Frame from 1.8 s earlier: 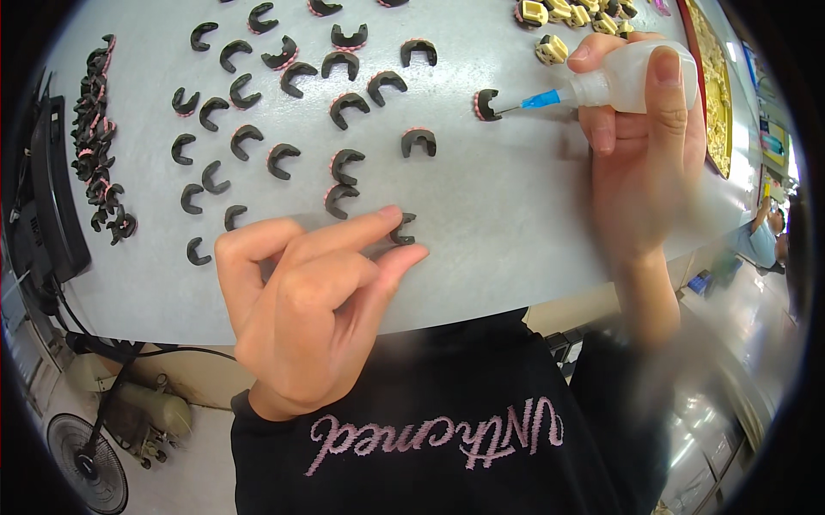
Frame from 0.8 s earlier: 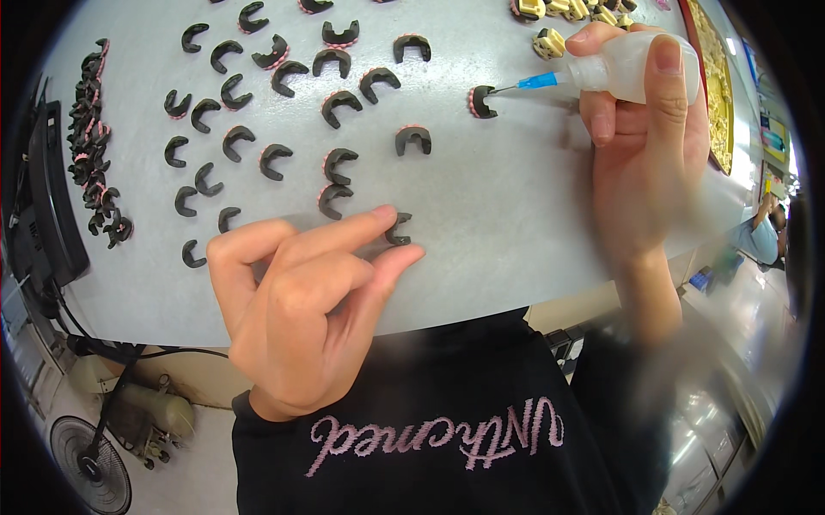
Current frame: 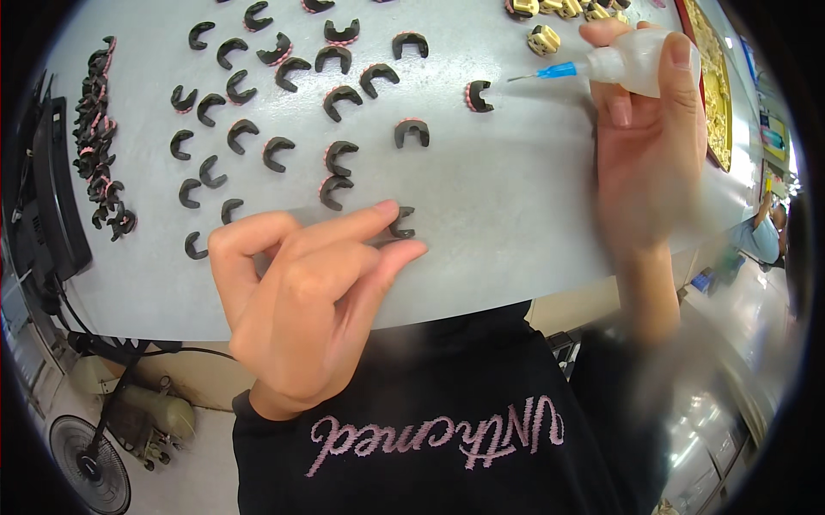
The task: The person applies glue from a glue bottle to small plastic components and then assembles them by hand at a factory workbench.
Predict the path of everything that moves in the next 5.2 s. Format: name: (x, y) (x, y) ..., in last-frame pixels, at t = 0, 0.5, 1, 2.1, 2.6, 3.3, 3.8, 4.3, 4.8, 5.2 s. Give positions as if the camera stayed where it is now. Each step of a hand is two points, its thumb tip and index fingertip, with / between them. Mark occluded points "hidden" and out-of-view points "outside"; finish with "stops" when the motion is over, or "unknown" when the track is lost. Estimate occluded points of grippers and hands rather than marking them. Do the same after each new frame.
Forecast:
glue bottle with blue needle tip: (639, 63) (638, 114) (621, 106) stops
crumpled white tissue: hidden hidden outside hidden (511, 138) (502, 133) (505, 125) (504, 129) (541, 134) (544, 147)
black U-shaped piece with pink beads: (478, 97) (478, 97) (478, 97) (478, 97) (478, 97) hidden hidden hidden (512, 107) (510, 105)
left hand: (392, 240)/(359, 260) (417, 139)/(445, 61) (442, 110)/(472, 26) (330, 60)/(351, 16) (477, 68)/(500, 68) (379, 153)/(389, 136) (394, 158)/(403, 137) (387, 159)/(397, 134) (385, 155)/(389, 124) (413, 139)/(420, 101)
right hand: (688, 54)/(627, 38) (632, 129)/(667, 80) (673, 143)/(707, 102) unknown

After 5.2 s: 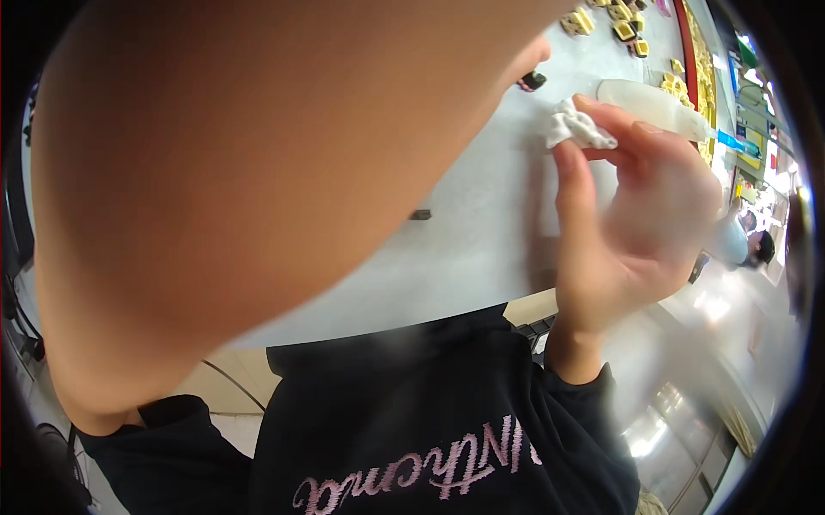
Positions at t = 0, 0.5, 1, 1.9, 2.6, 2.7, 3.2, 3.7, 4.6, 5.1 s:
crumpled white tissue: (575, 126) (540, 123) (528, 120) (519, 117) (527, 110) (515, 111) (512, 111) (524, 158) (534, 98) (546, 130)
black U-shaped piece with pink beads: (531, 80) (492, 75) (473, 74) (473, 76) (486, 78) (485, 77) (489, 75) (490, 74) (518, 71) (517, 72)
left hand: (423, 102)/(439, 58) (521, 77)/(553, 34) (477, 82)/(528, 22) (407, 91)/(515, 65) (410, 91)/(519, 66) (410, 89)/(519, 64) (406, 89)/(519, 64) (425, 82)/(510, 60) (461, 88)/(534, 75) (465, 80)/(527, 71)
right hand: (561, 150)/(644, 118) (538, 146)/(625, 105) (529, 151)/(623, 105) (520, 149)/(596, 111) (530, 134)/(596, 117) (524, 135)/(592, 118) (518, 139)/(595, 123) (528, 186)/(586, 137) (546, 121)/(572, 93) (552, 153)/(578, 126)

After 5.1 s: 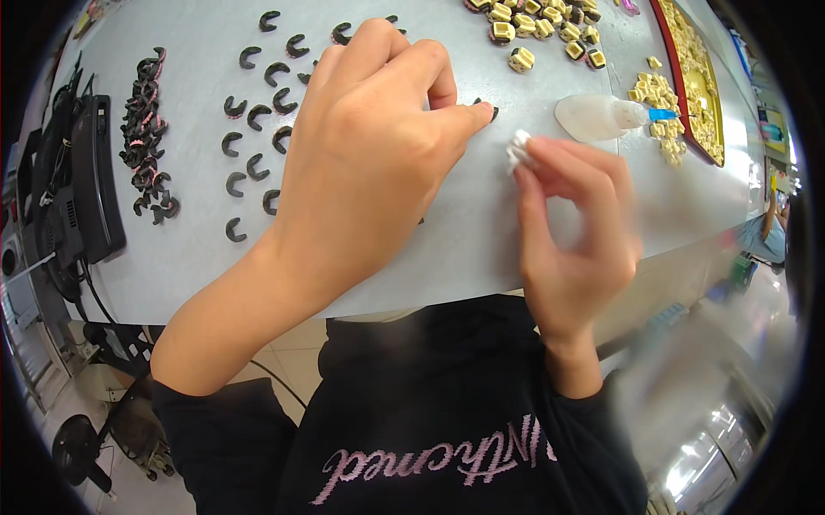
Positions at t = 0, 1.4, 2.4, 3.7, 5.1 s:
glue bottle with blue needle tip: (597, 117) (597, 117) (589, 134) (550, 116) (506, 140)
crumpled white tissue: (520, 151) (591, 77) stops
left hand: (446, 125)/(486, 109) (275, 91)/(240, 36) (262, 236)/(244, 216) outside (331, 227)/(295, 181)
right hand: (526, 168)/(530, 141) (597, 135)/(623, 88) (621, 119)/(578, 94) (607, 87)/(544, 83) (502, 120)/(501, 108)

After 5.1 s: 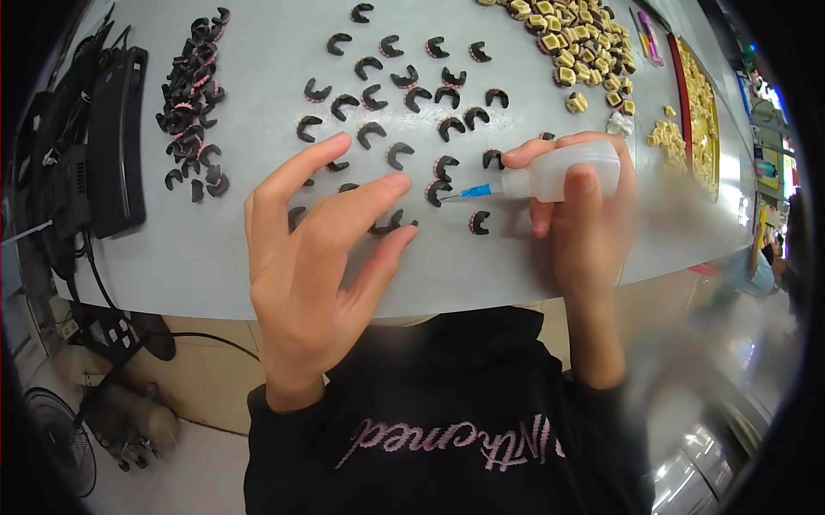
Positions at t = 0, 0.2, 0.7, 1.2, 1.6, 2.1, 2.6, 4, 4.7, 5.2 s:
glue bottle with blue needle tip: (562, 174) (561, 175) (555, 177) (569, 176) (565, 175) (580, 159) (570, 162) (578, 131) (582, 132) (597, 140)
right hand: (572, 160)/(562, 147) (585, 166)/(556, 144) (581, 175)/(555, 141) (592, 167)/(563, 138) (588, 171)/(566, 137) (609, 152)/(573, 125) (593, 149)/(566, 127) (602, 112)/(564, 105) (606, 117)/(572, 106) (622, 119)/(579, 115)

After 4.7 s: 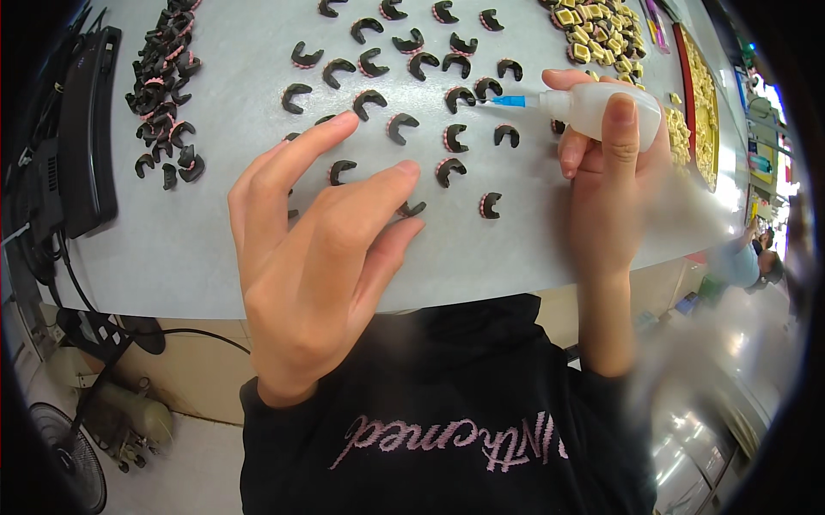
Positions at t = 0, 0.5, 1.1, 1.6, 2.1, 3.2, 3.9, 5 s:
glue bottle with blue needle tip: (603, 111) (618, 120) (610, 116) (617, 114) (631, 113) (629, 113) (571, 188) (573, 175)
left hand: (387, 222)/(398, 168) (387, 217)/(398, 165) (389, 218)/(401, 170) (387, 216)/(398, 168) (387, 216)/(398, 168) (390, 212)/(398, 166) (391, 217)/(373, 143) (398, 220)/(373, 137)
right hand: (629, 97)/(587, 82) (644, 101)/(594, 93) (637, 95)/(590, 93) (642, 95)/(603, 95) (659, 98)/(617, 93) (652, 92)/(627, 98) (597, 198)/(575, 138) (587, 183)/(573, 126)

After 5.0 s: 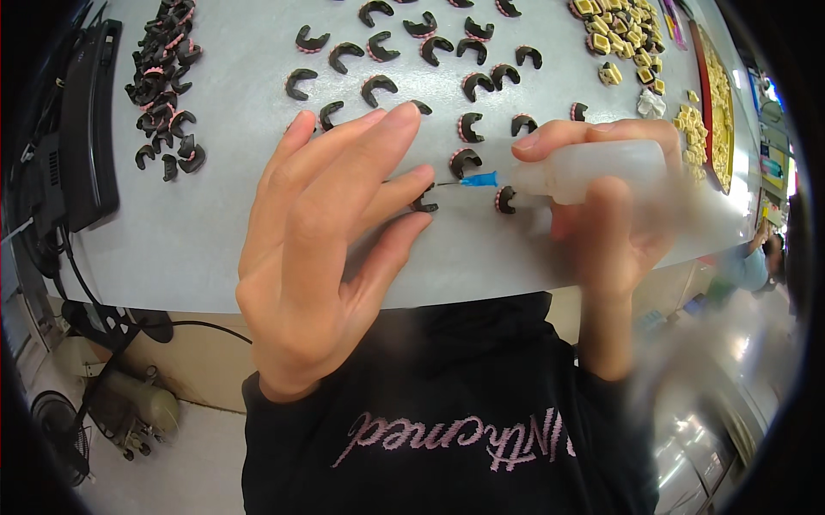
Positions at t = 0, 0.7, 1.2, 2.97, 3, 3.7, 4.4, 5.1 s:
glue bottle with blue needle tip: (596, 171) (561, 184) (571, 181) (535, 146) (534, 146) (553, 153) (438, 172) (443, 175)
left hand: (410, 213)/(384, 125) (375, 211)/(335, 137) (375, 209)/(336, 140) (343, 182)/(300, 96) (344, 183)/(301, 96) (303, 208)/(212, 135) (306, 201)/(233, 147) (297, 197)/(227, 146)
right hand: (613, 182)/(596, 119) (570, 199)/(570, 120) (586, 187)/(574, 117) (534, 146)/(535, 82) (538, 145)/(537, 81) (572, 158)/(550, 89) (414, 163)/(441, 88) (419, 171)/(450, 84)

